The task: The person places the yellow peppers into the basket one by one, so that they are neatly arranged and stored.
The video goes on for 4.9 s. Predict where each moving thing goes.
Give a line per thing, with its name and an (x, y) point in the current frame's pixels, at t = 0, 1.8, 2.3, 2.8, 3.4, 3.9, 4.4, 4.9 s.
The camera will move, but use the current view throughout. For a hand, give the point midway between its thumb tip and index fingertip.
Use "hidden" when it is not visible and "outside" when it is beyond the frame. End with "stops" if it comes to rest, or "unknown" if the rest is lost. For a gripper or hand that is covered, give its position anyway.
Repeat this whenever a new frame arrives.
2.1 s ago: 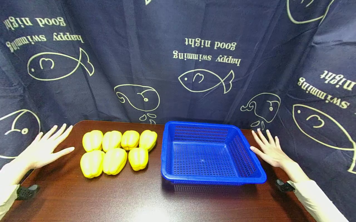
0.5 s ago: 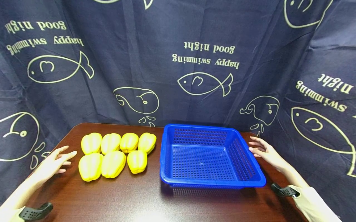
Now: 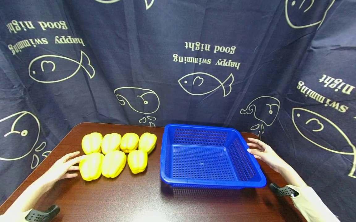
yellow bell pepper: (91, 166) (91, 168) (90, 166) (89, 164) (97, 157) (113, 151) (128, 148) (137, 143)

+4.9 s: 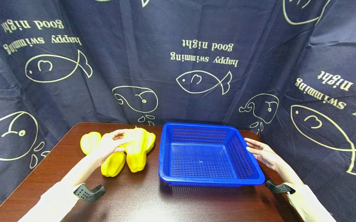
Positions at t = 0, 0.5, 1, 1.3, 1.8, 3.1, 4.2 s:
yellow bell pepper: (136, 142) (147, 136) (158, 130) (165, 128) (177, 127) (206, 127) (216, 139)
left hand: (130, 135) (141, 128) (152, 123) (160, 121) (172, 120) (203, 121) (215, 134)

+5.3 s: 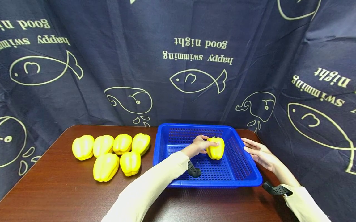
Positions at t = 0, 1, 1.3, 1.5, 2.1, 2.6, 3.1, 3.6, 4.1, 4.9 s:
left hand: (215, 143) (217, 145) (217, 145) (218, 147) (217, 146) (217, 146) (216, 142) (212, 136) (198, 131) (178, 127)

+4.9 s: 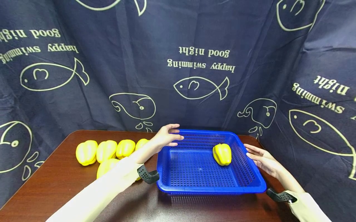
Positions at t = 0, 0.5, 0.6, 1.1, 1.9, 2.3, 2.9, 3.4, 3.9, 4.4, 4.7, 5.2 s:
left hand: (182, 132) (166, 130) (162, 130) (140, 131) (103, 136) (88, 138) (75, 141) (72, 147) (75, 150) (78, 151) stops

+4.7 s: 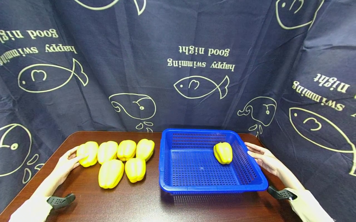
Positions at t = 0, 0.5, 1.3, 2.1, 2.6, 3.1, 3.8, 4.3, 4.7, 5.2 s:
yellow bell pepper: (87, 154) (87, 154) (85, 156) (83, 154) (87, 152) (100, 151) (122, 147) (139, 146) (152, 144) (168, 141)
left hand: (81, 153) (80, 154) (77, 156) (75, 154) (79, 151) (90, 149) (114, 144) (132, 142) (145, 139) (162, 136)

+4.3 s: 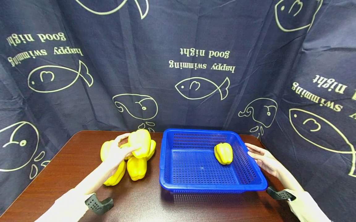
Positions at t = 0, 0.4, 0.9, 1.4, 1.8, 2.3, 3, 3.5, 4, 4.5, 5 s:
yellow bell pepper: (140, 143) (152, 141) (167, 139) (183, 137) (190, 137) (199, 139) (204, 142) (206, 144) (208, 148) (208, 151) (208, 152)
left hand: (134, 141) (146, 138) (163, 136) (179, 133) (187, 134) (195, 135) (202, 139) (205, 141) (206, 145) (207, 147) (206, 149)

